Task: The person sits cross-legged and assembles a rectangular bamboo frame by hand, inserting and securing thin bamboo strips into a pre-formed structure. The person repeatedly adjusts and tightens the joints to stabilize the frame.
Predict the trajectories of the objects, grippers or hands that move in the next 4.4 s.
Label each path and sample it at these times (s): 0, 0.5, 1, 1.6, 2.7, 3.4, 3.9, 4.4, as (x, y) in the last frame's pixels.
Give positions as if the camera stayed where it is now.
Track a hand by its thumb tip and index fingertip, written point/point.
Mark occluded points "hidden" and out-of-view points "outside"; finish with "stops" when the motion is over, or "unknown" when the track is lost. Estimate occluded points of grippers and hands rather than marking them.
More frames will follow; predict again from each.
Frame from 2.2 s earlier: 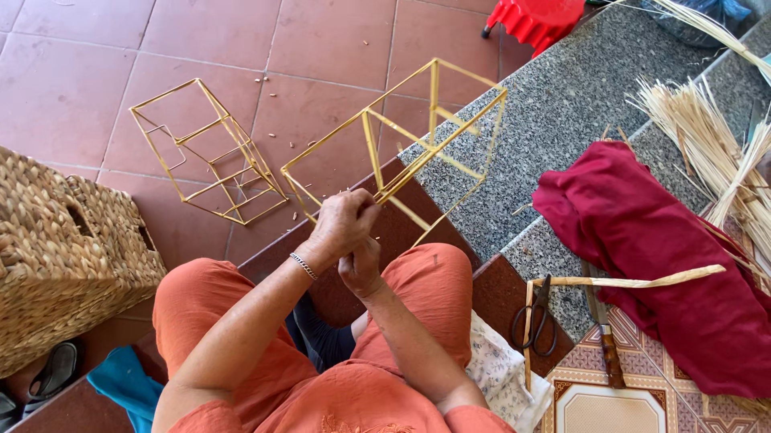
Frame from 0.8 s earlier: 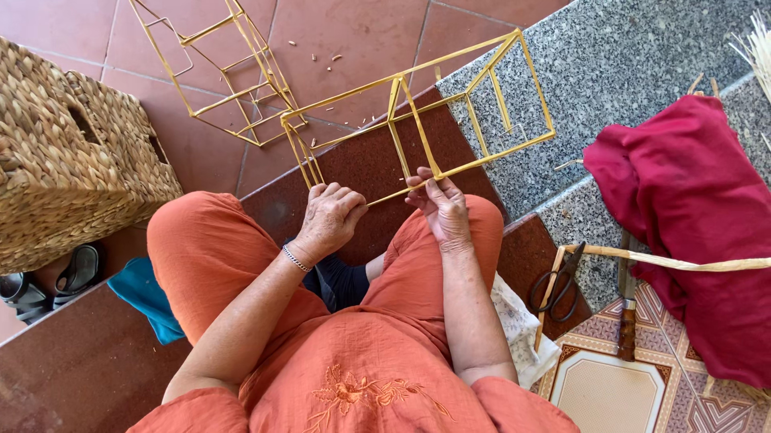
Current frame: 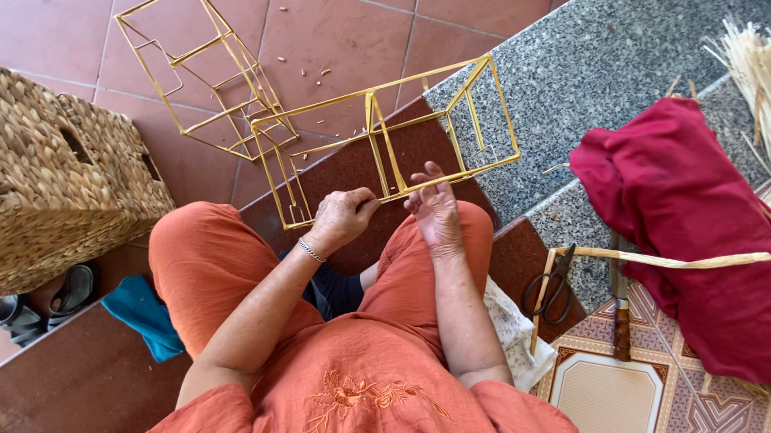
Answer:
yellow rectangular frame wrapped with strips: (388, 142) (386, 146) (385, 147) (382, 146) (376, 152) (377, 149) (378, 149) (366, 158)
left hand: (379, 203)/(375, 202) (378, 202)/(385, 184) (404, 200)/(408, 192) (411, 193)/(409, 190) (406, 201)/(406, 196) (409, 193)/(402, 193) (410, 193)/(404, 193) (391, 205)/(386, 178)
right hand: (421, 186)/(426, 158) (411, 183)/(415, 173) (435, 177)/(434, 178) (455, 165)/(439, 162) (496, 160)/(490, 155) (453, 169)/(451, 171) (458, 167)/(449, 161) (434, 184)/(427, 190)

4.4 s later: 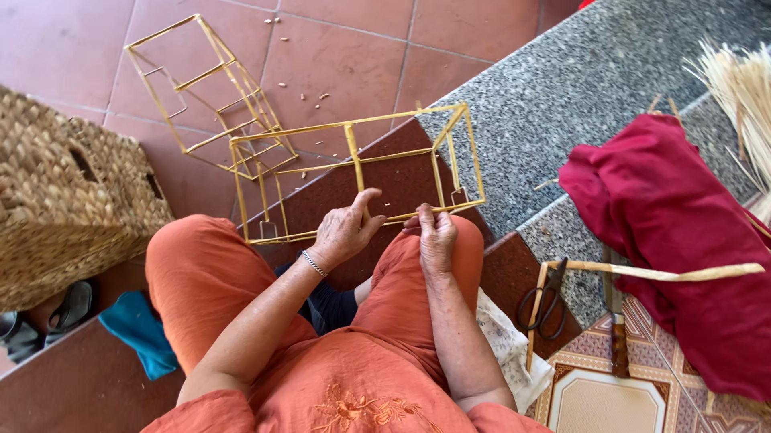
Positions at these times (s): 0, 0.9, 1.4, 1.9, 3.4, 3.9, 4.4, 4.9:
left hand: (383, 220)/(377, 193) (362, 167)/(361, 167) (373, 173)/(374, 169) (373, 174)/(374, 174) (364, 128)/(354, 121) (373, 164)/(360, 139) (381, 206)/(379, 190) (380, 209)/(375, 211)

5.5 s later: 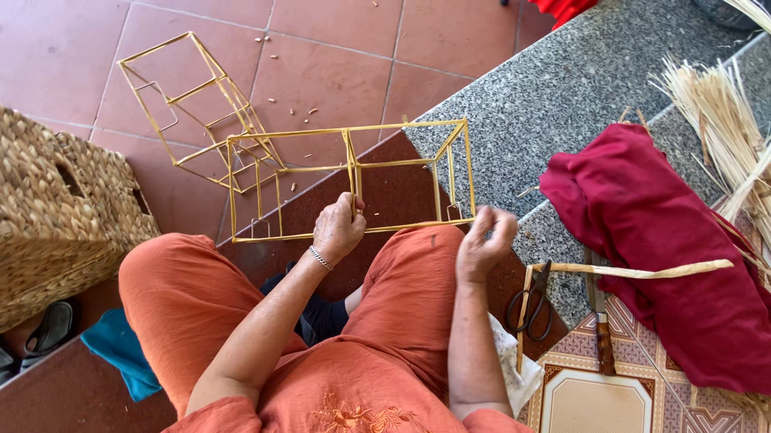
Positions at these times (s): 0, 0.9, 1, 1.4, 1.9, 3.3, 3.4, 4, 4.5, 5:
yellow rectangular frame wrapped with strips: (352, 180) (394, 136) (387, 132) (363, 120) (360, 117) (364, 126) (366, 129) (375, 137) stops
left hand: (361, 211)/(359, 201) (342, 177)/(360, 156) (349, 184)/(357, 171) (353, 211)/(348, 207) (388, 196)/(371, 202) (396, 208)/(396, 200) (403, 214)/(401, 208) (411, 234)/(414, 217) (412, 234)/(416, 218) (412, 228)/(413, 214)
right hand: (483, 203)/(478, 207) (407, 188)/(415, 182) (399, 197)/(406, 189) (395, 200)/(400, 174) (435, 184)/(431, 177) (439, 117)/(452, 116) (441, 111)/(446, 115) (439, 78)/(448, 85) (440, 62)/(439, 69) (431, 59)/(433, 75)

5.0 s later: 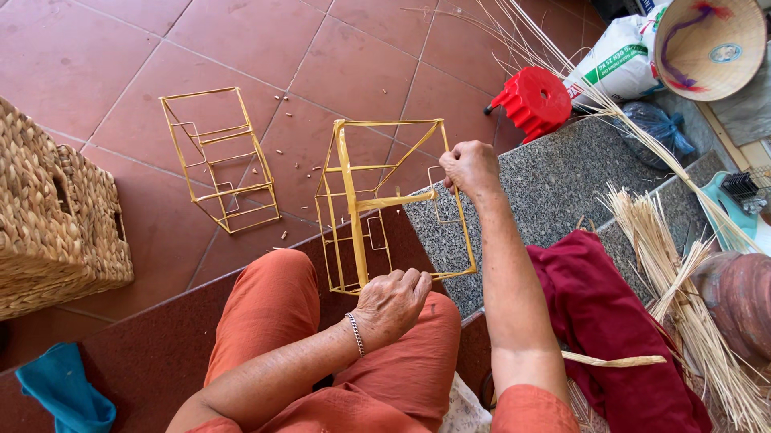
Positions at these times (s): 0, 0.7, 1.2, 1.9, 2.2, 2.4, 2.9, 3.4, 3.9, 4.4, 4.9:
left hand: (417, 295)/(420, 283) (424, 272)/(412, 274) (416, 270)/(411, 269) (420, 282)/(405, 272) (412, 183)/(413, 184) (425, 178)/(420, 179) (423, 192)/(434, 186) (423, 192)/(435, 153) (407, 183)/(401, 184) (395, 192)/(382, 186) (364, 179)/(369, 180)
right hand: (446, 155)/(445, 167) (464, 210)/(452, 206) (464, 220)/(456, 231) (459, 220)/(454, 234) stops

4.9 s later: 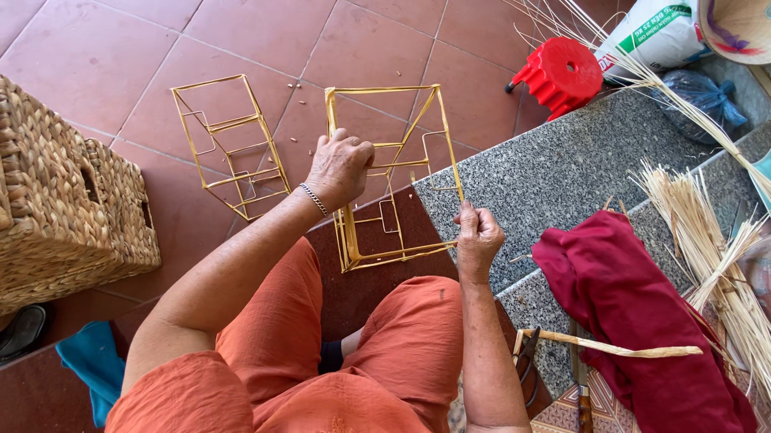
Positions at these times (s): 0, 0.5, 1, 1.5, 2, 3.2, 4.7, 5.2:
yellow rectangular frame wrapped with strips: (392, 177) (393, 176) (395, 176) (394, 177) (394, 177) (393, 176) (416, 191) (407, 182)
left hand: (367, 161)/(372, 161) (345, 160)/(339, 154) (364, 174)/(355, 177) (354, 173)/(349, 177) (366, 176)/(362, 176) (438, 159)/(431, 165) (398, 232)/(403, 227) (395, 235)/(390, 227)
right hand: (467, 204)/(457, 217) (469, 204)/(461, 219) (472, 206)/(462, 220) (471, 208)/(461, 223) (470, 210)/(461, 223) (468, 206)/(461, 223) (410, 266)/(423, 251) (431, 236)/(447, 235)

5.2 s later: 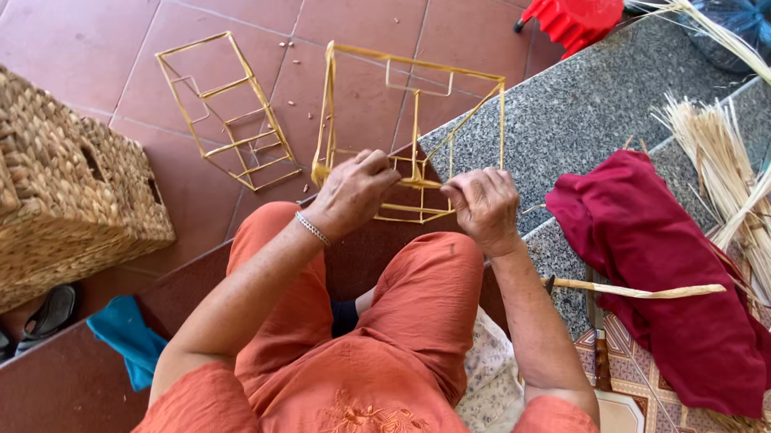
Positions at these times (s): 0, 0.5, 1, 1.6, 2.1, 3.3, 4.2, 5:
yellow rectangular frame wrapped with strips: (410, 132) (405, 137) (401, 140) (404, 138) (404, 137) (404, 138) (394, 135) (391, 139)
left hand: (401, 190)/(394, 182) (408, 195)/(393, 190) (406, 198)/(392, 199) (406, 193)/(407, 184) (397, 196)/(402, 188) (370, 203)/(373, 187) (332, 184)/(337, 188) (353, 204)/(350, 202)
right hand: (438, 188)/(454, 186) (445, 189)/(449, 185) (480, 175)/(490, 166) (415, 192)/(422, 180) (414, 189)/(419, 186) (415, 196)/(422, 191) (366, 208)/(364, 190) (337, 199)/(346, 194)

